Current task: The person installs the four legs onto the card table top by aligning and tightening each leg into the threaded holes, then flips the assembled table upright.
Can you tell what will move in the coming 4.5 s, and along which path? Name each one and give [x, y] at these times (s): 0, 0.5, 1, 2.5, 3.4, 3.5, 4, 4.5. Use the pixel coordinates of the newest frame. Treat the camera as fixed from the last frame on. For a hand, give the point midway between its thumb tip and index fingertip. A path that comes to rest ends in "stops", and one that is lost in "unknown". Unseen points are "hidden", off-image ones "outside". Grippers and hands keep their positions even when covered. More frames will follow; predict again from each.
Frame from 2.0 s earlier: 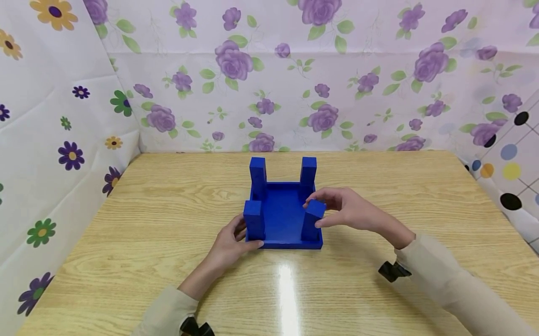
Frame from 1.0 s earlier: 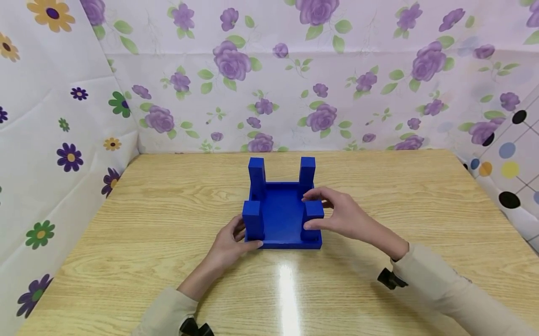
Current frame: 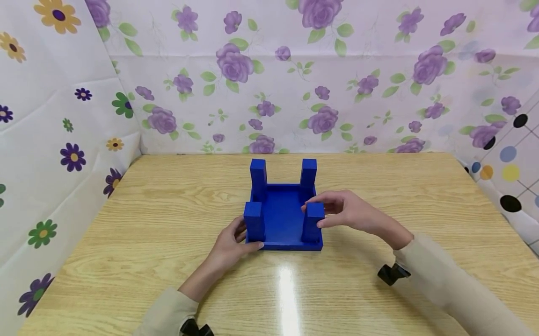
blue toy table: [284, 217] [283, 217] [283, 217] [283, 216] [286, 194] [287, 188] [287, 183] [291, 194]
blue square table leg: [312, 221] [313, 221] [313, 222] [313, 222] [318, 167] [319, 157] [319, 143] [316, 153]
left hand: [255, 226] [255, 226] [256, 226] [256, 229] [251, 193] [251, 185] [254, 171] [258, 180]
right hand: [307, 213] [306, 213] [307, 212] [306, 230] [317, 192] [319, 185] [316, 172] [320, 181]

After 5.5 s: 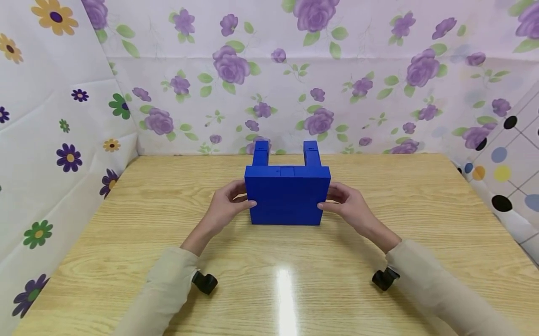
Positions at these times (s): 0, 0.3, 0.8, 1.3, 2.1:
blue toy table: [287, 195] [287, 195] [289, 193] [289, 162] hidden
left hand: [252, 191] [252, 192] [254, 187] [246, 150] unknown
right hand: [314, 194] [313, 194] [317, 188] [325, 151] unknown

